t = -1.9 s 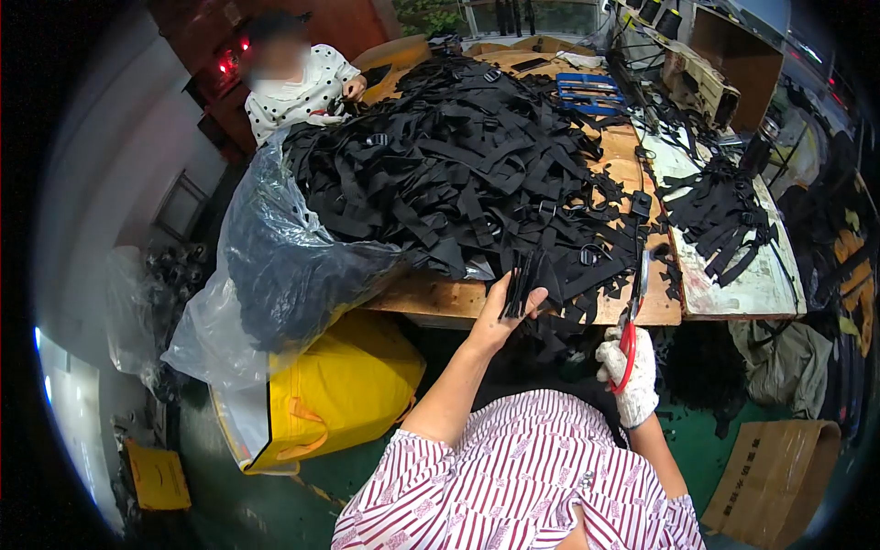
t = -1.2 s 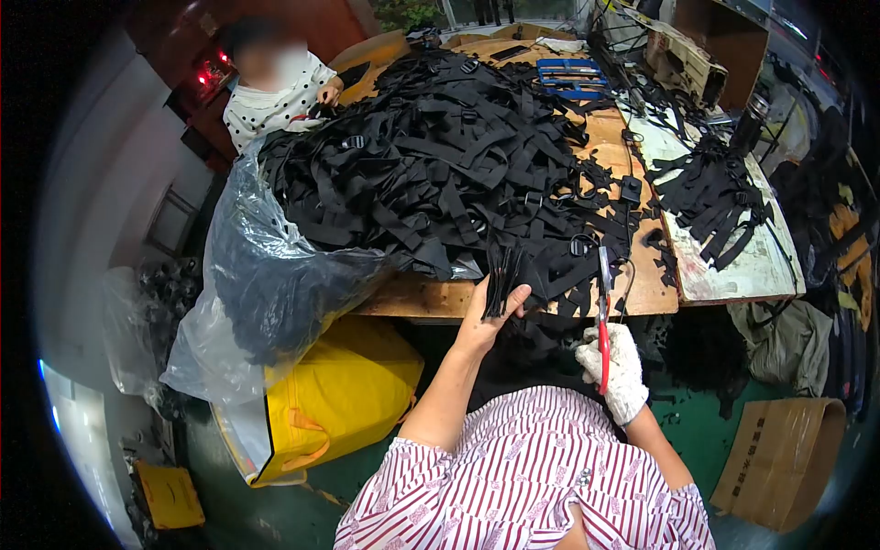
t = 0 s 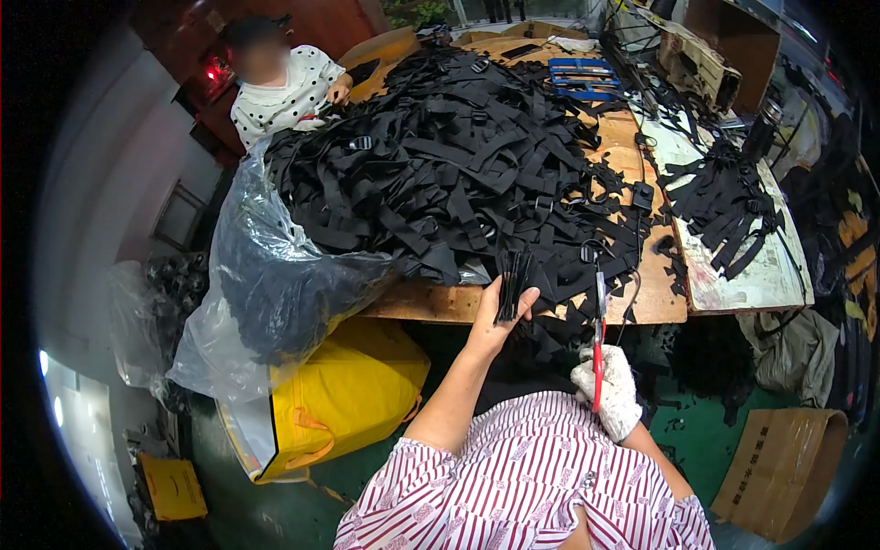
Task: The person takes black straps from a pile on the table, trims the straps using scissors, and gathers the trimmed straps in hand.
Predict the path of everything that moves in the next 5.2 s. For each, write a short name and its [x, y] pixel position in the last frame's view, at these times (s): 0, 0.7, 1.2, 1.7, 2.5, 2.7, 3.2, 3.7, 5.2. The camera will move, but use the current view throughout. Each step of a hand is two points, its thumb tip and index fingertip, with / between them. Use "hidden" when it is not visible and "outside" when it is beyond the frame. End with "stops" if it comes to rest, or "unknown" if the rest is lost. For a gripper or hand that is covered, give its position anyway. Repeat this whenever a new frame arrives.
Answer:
bundle of black straps: [513, 290] [511, 293] [512, 296] [513, 296] [513, 294] [513, 294] [511, 295] [508, 292] [401, 150]

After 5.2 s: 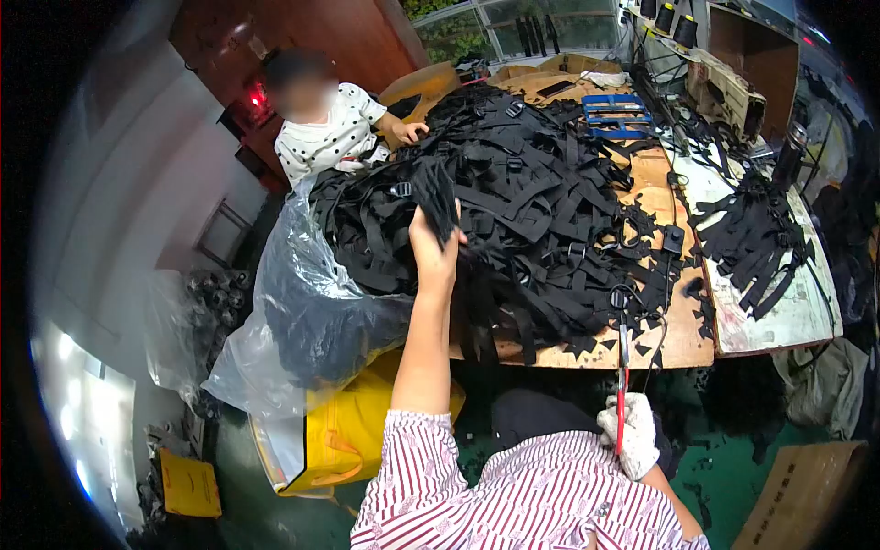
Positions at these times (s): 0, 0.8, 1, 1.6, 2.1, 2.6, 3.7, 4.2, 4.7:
red-handled scissors: [623, 378] [637, 356] [631, 355] [644, 367] [657, 368] [653, 366] [661, 362] [665, 282] [645, 300]
bundle of black straps: [437, 203] [507, 169] [538, 201] [597, 257] [498, 182] [534, 280] [581, 318] [584, 373] [565, 358]
left hand: [454, 217]/[447, 195] [501, 169]/[498, 152] [523, 191]/[529, 182] [584, 245]/[595, 232] [525, 181]/[530, 180] [562, 290]/[558, 291] [580, 315]/[578, 297] [582, 359]/[605, 341] [580, 343]/[591, 339]
right hand: [604, 418]/[615, 404] [617, 383]/[627, 374] [611, 387]/[622, 377] [622, 395]/[632, 385] [633, 394]/[643, 384] [626, 395]/[641, 381] [633, 391]/[645, 380] [641, 325]/[659, 298] [623, 344]/[626, 332]

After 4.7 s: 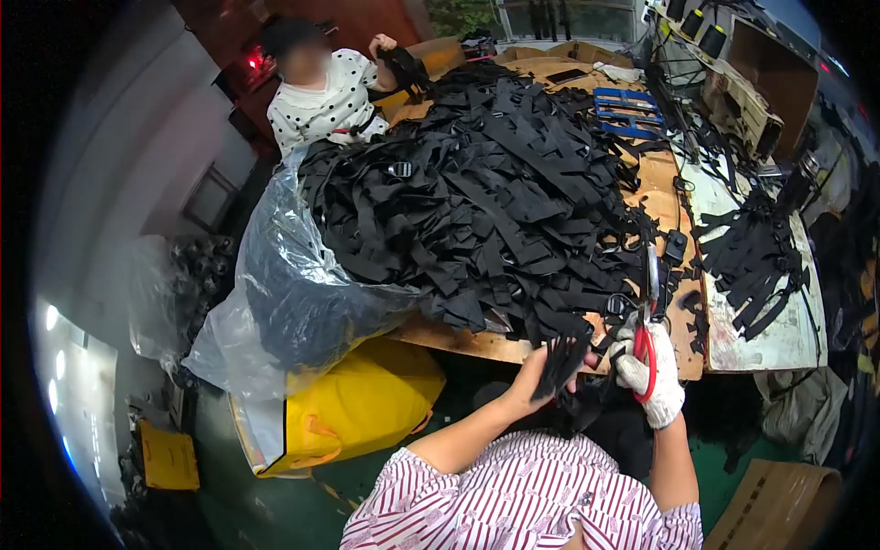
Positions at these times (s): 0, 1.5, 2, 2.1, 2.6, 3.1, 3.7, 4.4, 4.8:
red-handled scissors: [646, 313] [600, 375] [596, 377] [595, 380] [593, 386] [592, 386] [589, 384] [556, 323] [490, 293]
bundle of black straps: [561, 367] [553, 350] [553, 353] [550, 355] [543, 356] [547, 360] [549, 367] [498, 388] [463, 400]
left hand: [578, 354]/[588, 349] [576, 345]/[570, 343] [571, 351]/[566, 349] [571, 350]/[565, 349] [568, 351]/[563, 348] [570, 355]/[563, 354] [558, 348]/[560, 352] [519, 404]/[528, 382] [472, 394]/[474, 371]
right hand: [619, 356]/[623, 344] [591, 422]/[617, 372] [587, 422]/[609, 387] [586, 425]/[606, 388] [585, 428]/[609, 380] [581, 428]/[605, 392] [577, 426]/[599, 399] [540, 365]/[553, 340] [476, 325]/[499, 308]

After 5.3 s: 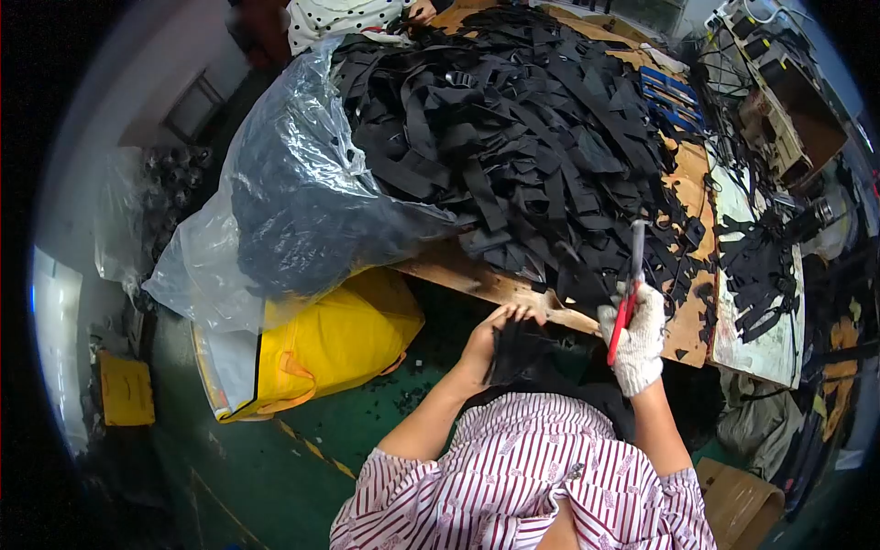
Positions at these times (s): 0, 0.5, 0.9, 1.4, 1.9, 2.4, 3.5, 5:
red-handled scissors: [631, 285] [645, 319] [612, 358] [607, 352] [603, 357] [599, 358] [610, 314] [606, 244]
bundle of black straps: [517, 352] [564, 343] [536, 320] [563, 340] [566, 353] [560, 367] [443, 254] [480, 332]
left hand: [520, 319]/[540, 315] [571, 336]/[578, 330] [567, 314]/[564, 319] [572, 333]/[573, 333] [572, 344]/[569, 340] [565, 363]/[570, 357] [469, 243]/[451, 228] [518, 315]/[514, 302]
right hand: [602, 313]/[623, 289] [633, 338]/[632, 329] [599, 404]/[623, 355] [594, 399]/[616, 354] [590, 402]/[611, 354] [590, 400]/[604, 372] [590, 347]/[604, 329] [577, 305]/[593, 258]

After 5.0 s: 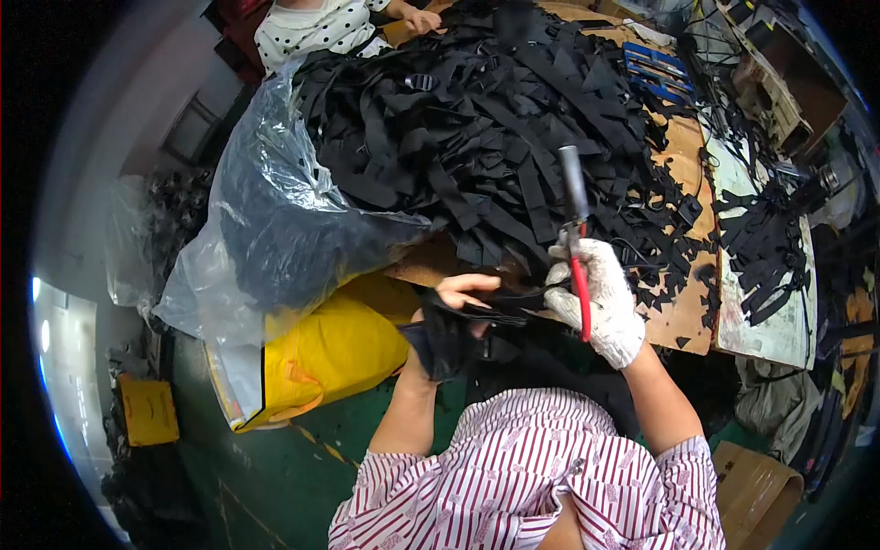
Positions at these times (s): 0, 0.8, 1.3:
red-handled scissors: [576, 236] [661, 265] [623, 303]
bundle of black straps: [447, 337] [485, 335] [466, 299]
left hand: [487, 317]/[478, 305] [533, 325]/[524, 309] [513, 314]/[508, 298]
right hand: [548, 303]/[564, 252] [605, 304]/[628, 264] [615, 320]/[609, 315]

